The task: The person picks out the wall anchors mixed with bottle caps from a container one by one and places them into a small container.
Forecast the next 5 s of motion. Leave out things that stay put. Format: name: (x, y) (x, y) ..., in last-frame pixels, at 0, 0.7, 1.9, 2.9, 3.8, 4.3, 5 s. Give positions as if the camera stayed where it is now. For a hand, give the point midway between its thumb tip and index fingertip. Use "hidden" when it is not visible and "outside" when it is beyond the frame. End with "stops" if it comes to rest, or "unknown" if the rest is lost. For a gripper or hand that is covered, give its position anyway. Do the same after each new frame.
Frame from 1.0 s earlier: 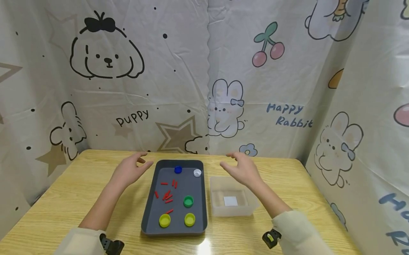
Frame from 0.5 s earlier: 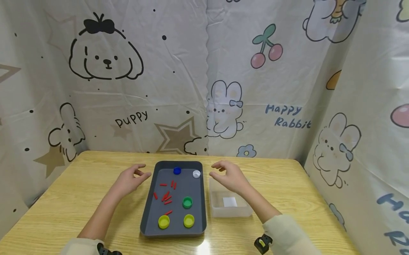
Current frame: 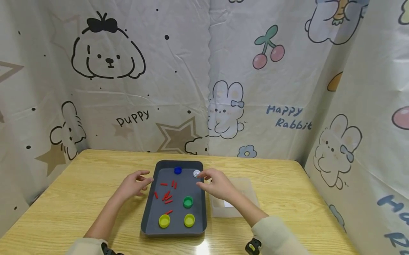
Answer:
red wall anchor: (170, 212) (170, 212) hidden (167, 210) (178, 194) (187, 190) (206, 184)
right hand: (196, 179) (179, 194) (167, 210) (170, 207) (180, 194) (188, 189) (207, 184)

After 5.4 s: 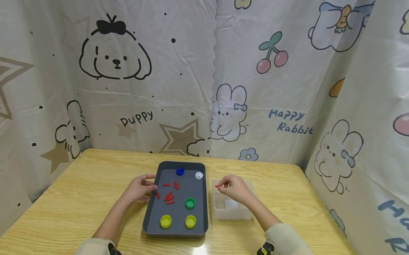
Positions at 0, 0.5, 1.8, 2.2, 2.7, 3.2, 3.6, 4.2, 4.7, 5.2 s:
red wall anchor: (217, 186) (220, 188) (220, 196) stops
right hand: (218, 187) (220, 189) (222, 190) (218, 185) (207, 184) (193, 186) (181, 193) (171, 200) stops

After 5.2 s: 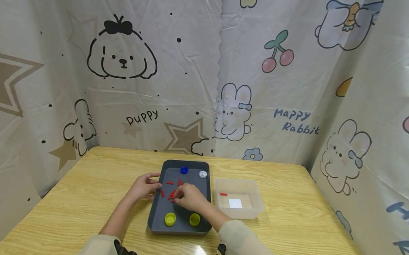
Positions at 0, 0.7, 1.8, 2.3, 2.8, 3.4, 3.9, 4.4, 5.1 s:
red wall anchor: hidden hidden (172, 202) (175, 195) (183, 189) (193, 186) (203, 185) (209, 184) (225, 185)
right hand: (175, 198) (176, 198) (177, 199) (180, 194) (185, 189) (195, 187) (204, 186) (211, 185) (226, 186)

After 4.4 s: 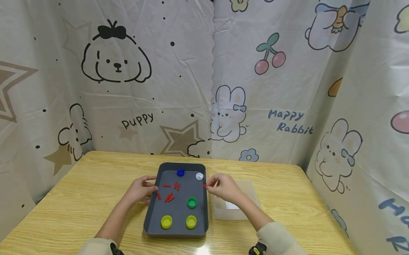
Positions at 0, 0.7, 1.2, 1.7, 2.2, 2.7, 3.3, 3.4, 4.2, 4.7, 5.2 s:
red wall anchor: (205, 186) (221, 186) (227, 188) (227, 190) (228, 191) (229, 192) (231, 196) stops
right hand: (207, 186) (222, 187) (227, 189) (229, 191) (230, 192) (230, 192) (229, 189) (229, 188) (213, 181) (199, 182) (188, 186)

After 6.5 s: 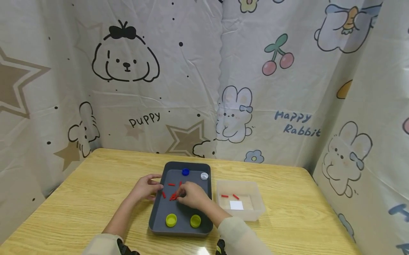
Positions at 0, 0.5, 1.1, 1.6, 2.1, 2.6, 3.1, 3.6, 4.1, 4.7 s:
red wall anchor: (175, 198) (175, 198) (175, 199) (175, 196) (175, 193) (183, 190) (190, 190) (199, 188) (207, 185) (218, 185)
right hand: (178, 196) (178, 195) (178, 196) (178, 195) (178, 192) (186, 189) (193, 189) (201, 187) (210, 186) (220, 185)

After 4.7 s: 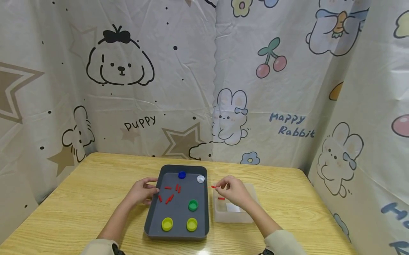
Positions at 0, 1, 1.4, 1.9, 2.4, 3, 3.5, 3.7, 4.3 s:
red wall anchor: (214, 187) (227, 193) (227, 196) (227, 197) (227, 206) (227, 206) (227, 206) (227, 206) hidden
right hand: (216, 187) (229, 194) (229, 197) (228, 197) (228, 195) (221, 189) (207, 185) (202, 185) (191, 184)

